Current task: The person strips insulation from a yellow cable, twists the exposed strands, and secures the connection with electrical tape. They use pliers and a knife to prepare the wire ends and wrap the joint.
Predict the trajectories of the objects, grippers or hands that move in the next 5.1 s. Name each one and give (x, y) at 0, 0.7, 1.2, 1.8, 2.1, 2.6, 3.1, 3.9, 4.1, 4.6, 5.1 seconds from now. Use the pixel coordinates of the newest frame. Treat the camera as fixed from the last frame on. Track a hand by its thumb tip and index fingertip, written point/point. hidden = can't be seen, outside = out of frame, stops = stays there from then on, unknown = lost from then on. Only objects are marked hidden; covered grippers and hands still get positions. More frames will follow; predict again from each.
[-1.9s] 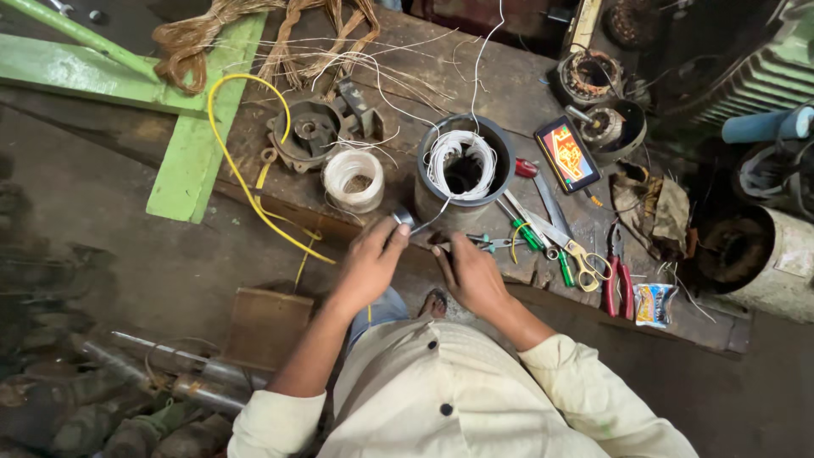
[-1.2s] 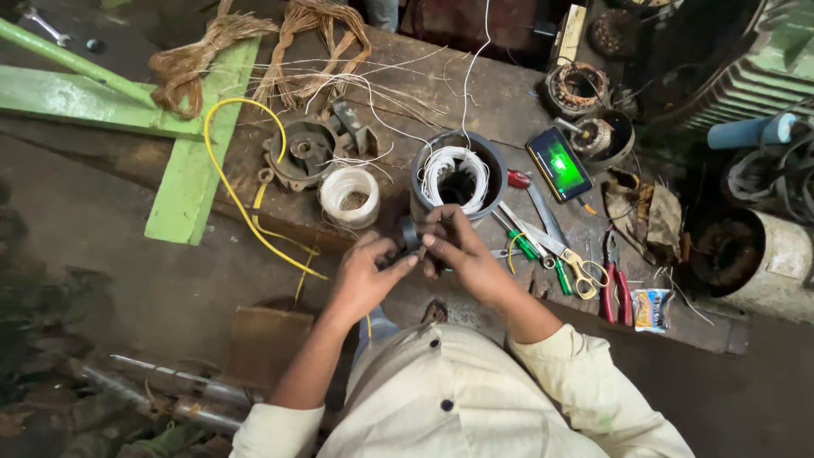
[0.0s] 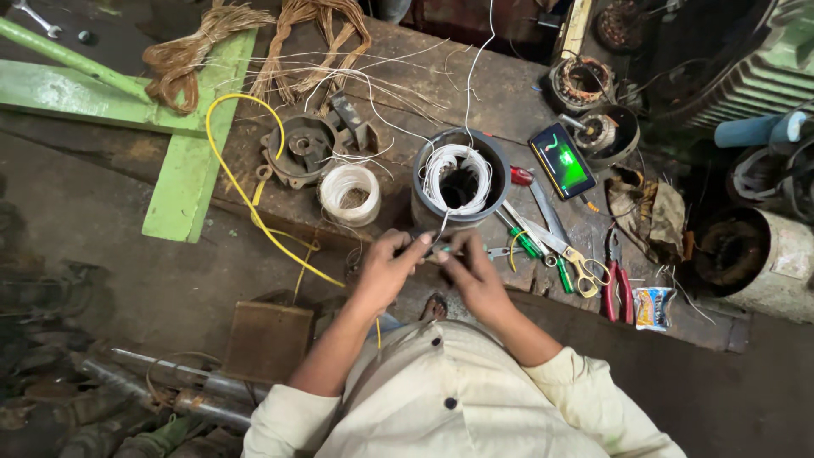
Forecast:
black electrical tape roll: (434, 248) (428, 222) (445, 249) (439, 243) (443, 228) (441, 247) (430, 210) (446, 241) (453, 253) (452, 238) (506, 217)
left hand: (425, 239)/(417, 261) (432, 244)/(414, 245) (422, 245)/(415, 236) (428, 232)/(414, 245) (425, 244)/(422, 233) (434, 225)/(425, 236) (435, 239)/(426, 237) (441, 225)/(427, 225) (446, 225)/(427, 222) (440, 223)/(435, 229) (430, 244)/(421, 238)
right hand: (440, 256)/(452, 252) (456, 236)/(466, 230) (453, 231)/(467, 225) (435, 251)/(443, 237) (468, 216)/(469, 211) (439, 257)/(450, 250) (434, 217)/(433, 202) (449, 251)/(460, 243) (452, 238)/(438, 233) (446, 251)/(441, 244) (501, 237)/(500, 217)

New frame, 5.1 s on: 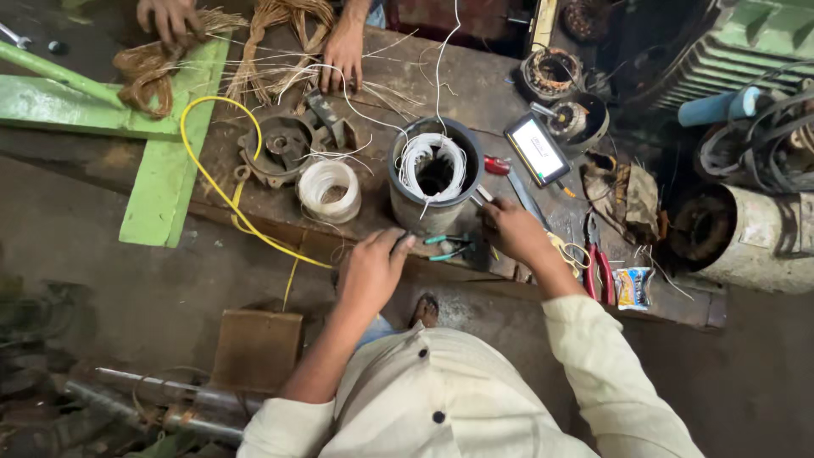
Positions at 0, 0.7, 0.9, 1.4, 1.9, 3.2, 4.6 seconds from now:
yellow cable: (210, 181) (210, 180) (208, 185) (247, 205) (235, 203) (254, 210) (254, 201)
white motor lead wire: (341, 74) (341, 74) (341, 74) (341, 74) (341, 74) (341, 74) (306, 134)
left hand: (411, 237)/(402, 232) (411, 241)/(421, 235) (406, 218)/(429, 208) (409, 215)/(418, 209) (409, 215)/(411, 205) (420, 274)/(426, 283) (339, 145)/(350, 155)
right hand: (483, 228)/(481, 209) (392, 276)/(385, 252) (391, 303)/(385, 269) (435, 313)/(403, 290) (406, 345)/(414, 302) (414, 306)/(435, 291) (421, 306)/(429, 294)

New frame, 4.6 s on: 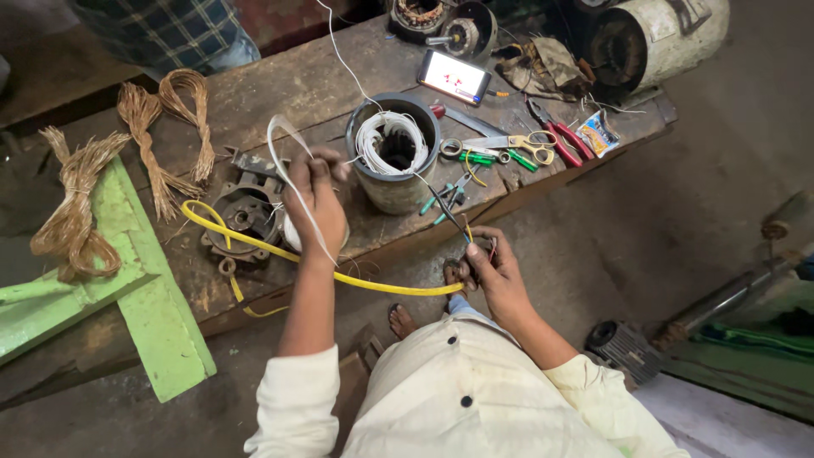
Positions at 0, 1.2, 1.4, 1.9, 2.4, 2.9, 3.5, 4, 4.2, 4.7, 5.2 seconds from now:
yellow cable: (280, 253) (285, 244) (275, 244) (273, 244) (279, 243) (225, 254) stops
white motor lead wire: (280, 165) (540, 211) (520, 219) (544, 231) (498, 259) (535, 202) (509, 193) (524, 155) (538, 144) (540, 148) (543, 103)
thin dark knife blade: hidden hidden hidden hidden hidden (548, 116) (548, 116) (543, 125) (541, 128) (537, 134) (503, 125)
left hand: (318, 154)/(332, 158) (393, 180)/(432, 164) (394, 173)/(437, 168) (400, 173)/(426, 172) (405, 171)/(429, 169) (422, 182)/(454, 160) (470, 202)/(465, 191) (451, 180)/(449, 169) (453, 174)/(449, 164) (454, 172)/(448, 163) (453, 158)/(449, 149)
right hand: (471, 248)/(468, 235) (473, 236)/(468, 218) (467, 239)/(462, 223) (462, 241)/(473, 214) (464, 235)/(464, 219) (481, 207)/(479, 201) (475, 203)/(474, 189) (541, 131)/(543, 118) (548, 121)/(549, 115) (529, 133)/(539, 119) (523, 148)/(512, 138)

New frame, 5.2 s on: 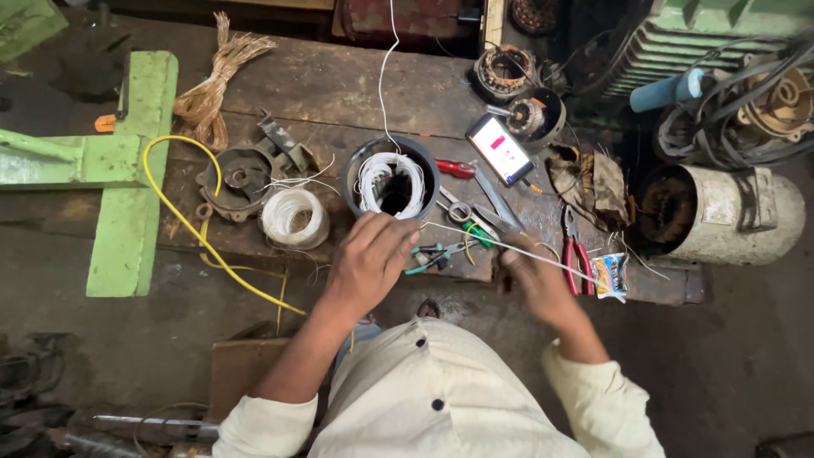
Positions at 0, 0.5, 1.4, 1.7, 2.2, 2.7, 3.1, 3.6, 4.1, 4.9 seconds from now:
white motor lead wire: (490, 240) (489, 250) (490, 254) (484, 245) (496, 253) (500, 254) (490, 254) (432, 269) (436, 267) (411, 224)
thin dark knife blade: (493, 224) (429, 235) (503, 255) (471, 251) (418, 244) (412, 235) (424, 248) (467, 256) (529, 263) (620, 248)
left hand: (413, 238)/(413, 227) (416, 245)/(413, 238) (419, 267)/(408, 261) (399, 265)/(394, 257) (412, 267)/(398, 261) (410, 268)/(397, 258) (417, 274)/(415, 260) (427, 274)/(410, 266) (430, 274)/(413, 266) (400, 231)/(388, 223)
right hand: (505, 253)/(503, 238) (437, 253)/(428, 223) (515, 284)/(513, 257) (706, 261)/(702, 245) (426, 274)/(433, 225) (421, 263)/(424, 223) (438, 264)/(422, 241) (477, 275)/(471, 243) (529, 289)/(531, 250) (616, 241)/(625, 223)

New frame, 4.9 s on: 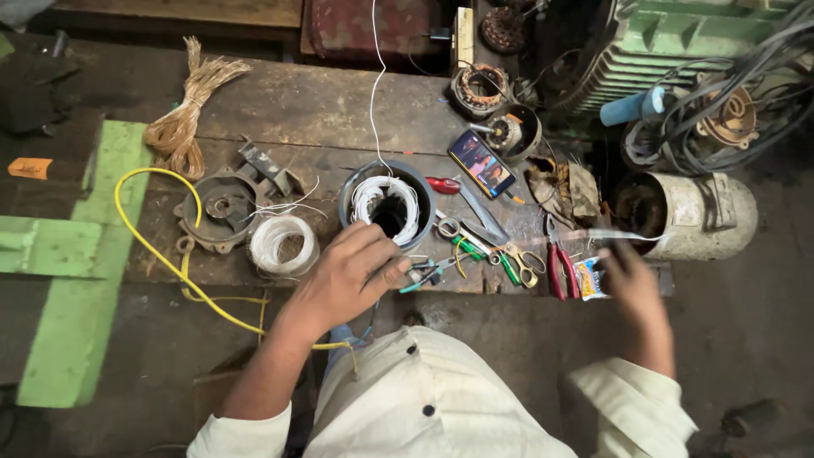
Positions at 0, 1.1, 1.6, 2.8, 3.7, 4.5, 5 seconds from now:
yellow cable: (165, 263) (165, 263) (165, 263) (165, 263) (165, 263) (199, 260) (183, 258)
white motor lead wire: (420, 263) (448, 277) (417, 262) (453, 298) (373, 286) stops
thin dark knife blade: (608, 261) (486, 280) (614, 268) (457, 275) (551, 262) (534, 238) (534, 238)
left hand: (407, 269)/(394, 260) (435, 300)/(419, 294) (382, 277)/(372, 262) (443, 301)/(427, 301) (353, 307)/(333, 269) (364, 343)/(362, 329) (354, 356)/(358, 350)
right hand: (604, 254)/(611, 235) (502, 301)/(486, 275) (637, 272)/(634, 245) (474, 299)/(454, 274) (535, 272)/(548, 239) (403, 360)/(385, 343) (385, 330)/(391, 321)

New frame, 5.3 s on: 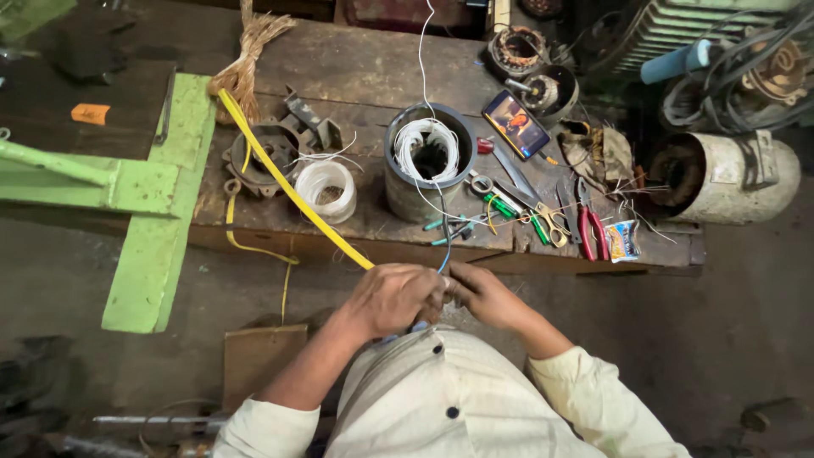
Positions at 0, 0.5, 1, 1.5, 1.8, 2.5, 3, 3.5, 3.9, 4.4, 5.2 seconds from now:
yellow cable: (280, 178) (271, 190) (280, 183) (277, 193) (274, 193) stops
white motor lead wire: (452, 216) (452, 216) (474, 229) (446, 246) (446, 247) (443, 247) (440, 242) (446, 240) (447, 247) stops
left hand: (435, 292)/(436, 279) (435, 268)/(428, 263) (453, 276)/(444, 273) (451, 272)/(449, 264) (448, 275)/(447, 265) (450, 276)/(447, 271) (449, 277)/(448, 268) (448, 276)/(447, 267) (450, 281)/(448, 273) stops
right hand: (443, 283)/(439, 277) (477, 272)/(455, 245) (507, 244)/(510, 233) (475, 292)/(465, 289) (472, 293)/(462, 289) (470, 294)/(463, 290) (469, 303)/(471, 297) (460, 308)/(459, 308) (467, 261)/(472, 259) (459, 274)/(464, 268) (473, 272)/(475, 268)

